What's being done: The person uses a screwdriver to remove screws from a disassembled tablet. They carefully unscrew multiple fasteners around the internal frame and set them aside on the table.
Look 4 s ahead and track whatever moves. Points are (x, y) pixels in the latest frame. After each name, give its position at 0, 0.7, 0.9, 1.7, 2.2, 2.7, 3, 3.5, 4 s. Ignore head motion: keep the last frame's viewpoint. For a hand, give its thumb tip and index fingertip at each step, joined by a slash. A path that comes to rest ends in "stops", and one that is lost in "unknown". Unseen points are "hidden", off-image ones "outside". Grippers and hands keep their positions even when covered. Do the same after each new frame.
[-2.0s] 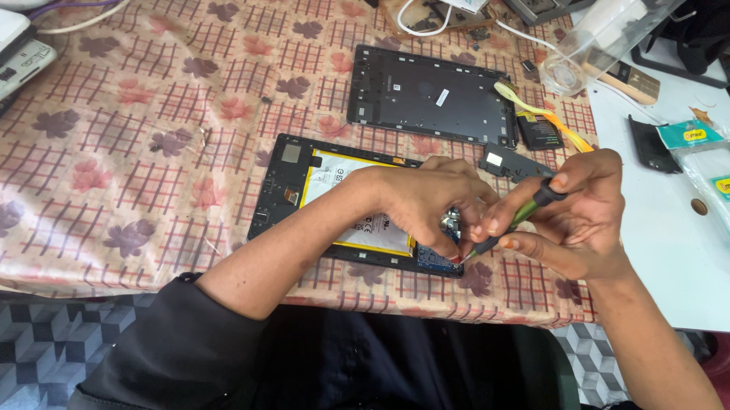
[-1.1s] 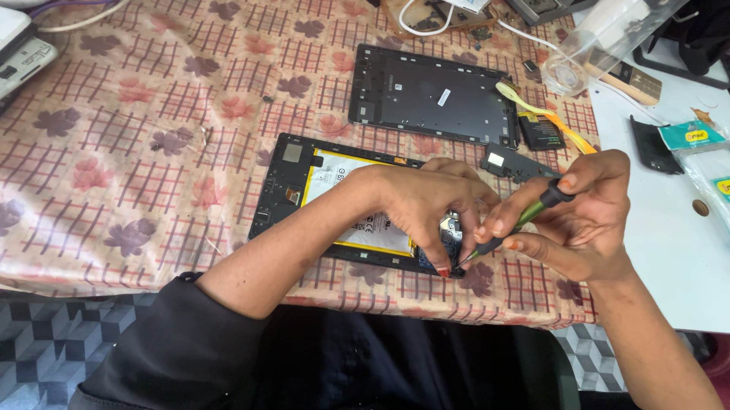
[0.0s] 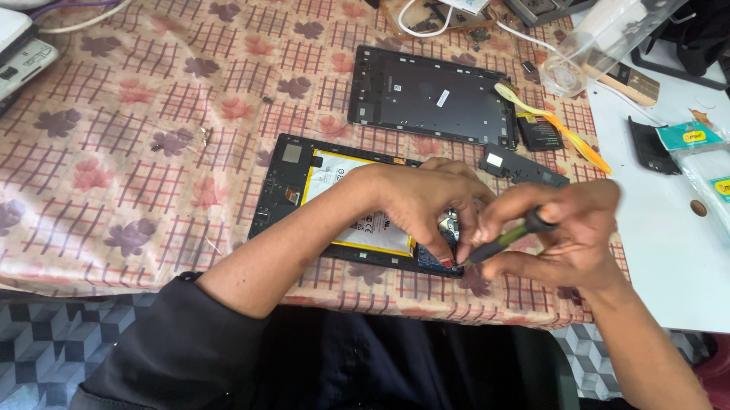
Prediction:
green and black screwdriver: (508, 239) (507, 240) (500, 254) (497, 234) (506, 235) (555, 145) (536, 136) (503, 108) (468, 73)
left hand: (434, 267)/(457, 253) (435, 267)/(456, 254) (432, 265)/(455, 245) (435, 267)/(463, 245) (433, 262)/(457, 247) (444, 107)/(457, 103) (400, 94)/(424, 88) (406, 121)/(409, 123) (389, 130)/(398, 121)
right hand: (494, 268)/(548, 206) (486, 256)/(556, 200) (498, 270)/(529, 235) (491, 252)/(538, 199) (474, 260)/(550, 193) (544, 147)/(619, 105) (521, 151)/(597, 95) (495, 127)/(532, 36) (462, 90)/(512, 17)

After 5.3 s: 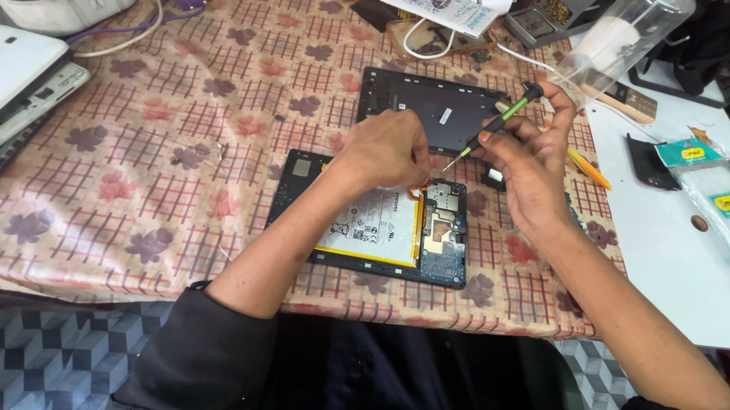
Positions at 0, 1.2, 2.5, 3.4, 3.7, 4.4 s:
green and black screwdriver: (493, 128) (481, 136) (484, 134) (449, 146) (447, 135) (456, 134)
left hand: (420, 182)/(416, 174) (423, 209)/(420, 174) (425, 209)/(420, 178) (422, 208)/(420, 178) stops
right hand: (488, 136)/(538, 84) (478, 149)/(526, 94) (467, 148)/(529, 93) (448, 156)/(466, 111) (449, 134)/(466, 101) (449, 141)/(481, 87)

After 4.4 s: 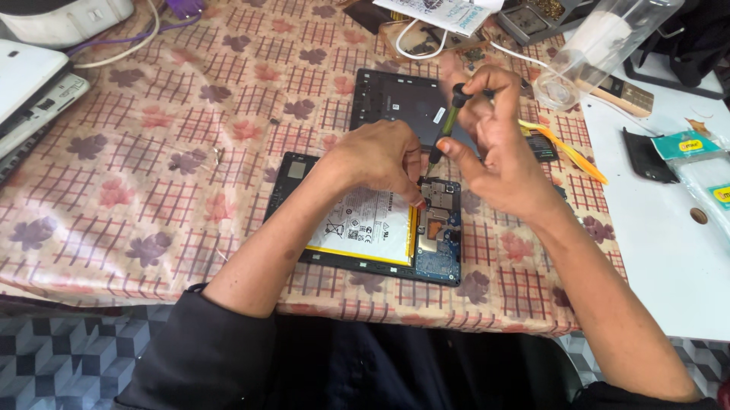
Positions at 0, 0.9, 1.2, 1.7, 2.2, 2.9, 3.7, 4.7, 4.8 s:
green and black screwdriver: (445, 133) (445, 137) (445, 132) (468, 99) (477, 98) (465, 169) stops
left hand: (412, 207)/(400, 185) (412, 207)/(403, 186) (407, 221)/(403, 190) (396, 210)/(390, 182) (405, 204)/(394, 184) (410, 220)/(414, 175) (412, 216)/(414, 175) (411, 233)/(422, 172) (410, 239)/(426, 170)
right hand: (439, 140)/(467, 86) (438, 153)/(468, 96) (442, 149)/(476, 82) (455, 112)/(510, 76) (463, 107)/(523, 71) (458, 180)/(501, 123) (454, 184)/(496, 126) stops

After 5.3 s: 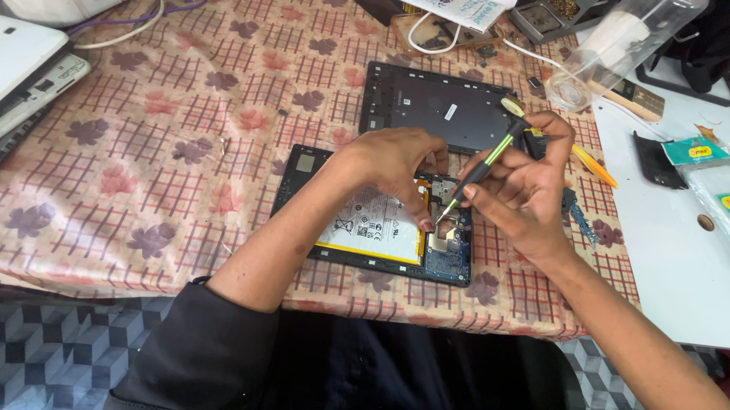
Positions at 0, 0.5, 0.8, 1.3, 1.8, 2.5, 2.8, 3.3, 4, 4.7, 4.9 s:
green and black screwdriver: (479, 172) (479, 174) (480, 179) (479, 186) (478, 188) (480, 191) (481, 192) (504, 183) (504, 183) (499, 185) (493, 188)
left hand: (419, 231)/(435, 168) (419, 226)/(434, 168) (417, 227)/(432, 171) (418, 223)/(433, 171) (418, 223)/(431, 170) (419, 224)/(433, 170) (418, 223)/(435, 168) (422, 241)/(439, 225) (425, 235)/(432, 222) (419, 236)/(430, 222) (429, 211)/(440, 207)
right hand: (470, 186)/(525, 123) (467, 188)/(522, 125) (471, 191)/(528, 131) (468, 202)/(528, 149) (468, 203)/(524, 149) (470, 205)/(528, 155) (472, 208)/(531, 156) (484, 197)/(563, 155) (484, 200)/(562, 150) (482, 200)/(558, 153) (478, 203)/(547, 153)

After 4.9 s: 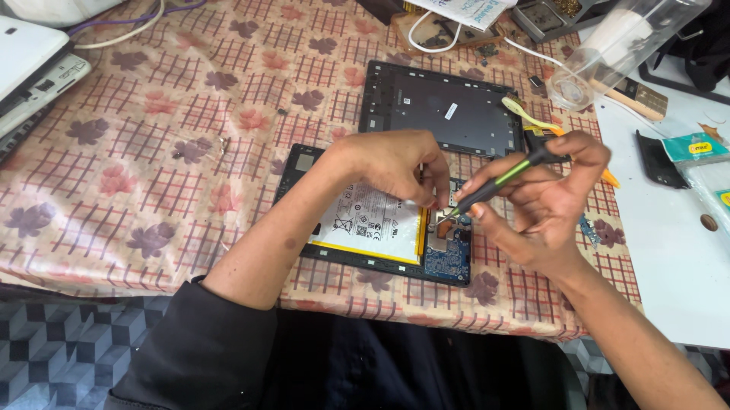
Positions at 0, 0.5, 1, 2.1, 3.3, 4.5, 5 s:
green and black screwdriver: (493, 186) (479, 190) (469, 187) (462, 195) (465, 199) (491, 94) (454, 88)
left hand: (429, 209)/(440, 205) (424, 217)/(432, 198) (422, 219)/(429, 195) (420, 217)/(430, 197) (425, 196)/(434, 191) (387, 126)/(394, 130) (383, 126)/(392, 125)
right hand: (478, 201)/(547, 150) (470, 206)/(527, 155) (466, 208)/(511, 151) (455, 209)/(498, 171) (454, 220)/(495, 172) (474, 98)/(540, 47) (443, 102)/(497, 48)

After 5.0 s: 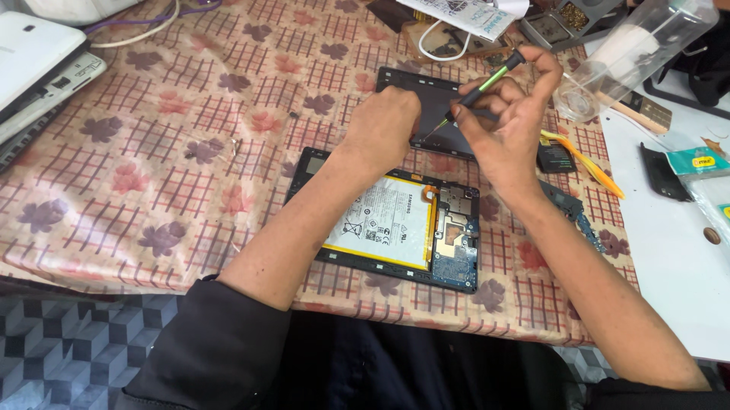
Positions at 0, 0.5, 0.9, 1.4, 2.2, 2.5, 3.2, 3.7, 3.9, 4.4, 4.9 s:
green and black screwdriver: (472, 97) (459, 105) (470, 100) (546, 139) (522, 142) (520, 143) (536, 139) (533, 141) (533, 141) (520, 150) (514, 151)
left hand: (398, 132)/(407, 131) (402, 130)/(407, 122) (404, 129)/(409, 123) (458, 182)/(458, 173) (442, 184)/(452, 179) (443, 185)/(451, 180) (460, 191)/(465, 181) (463, 194)/(465, 182) (456, 198)/(462, 182) (445, 186)/(455, 177) (442, 187)/(454, 178)
right hand: (460, 110)/(517, 60) (448, 119)/(501, 69) (456, 111)/(515, 66) (528, 145)/(599, 99) (503, 150)/(567, 106) (501, 151)/(566, 108) (517, 147)/(591, 104) (512, 152)/(588, 108) (511, 149)/(589, 108) (501, 160)/(573, 119) (496, 161)/(566, 112)

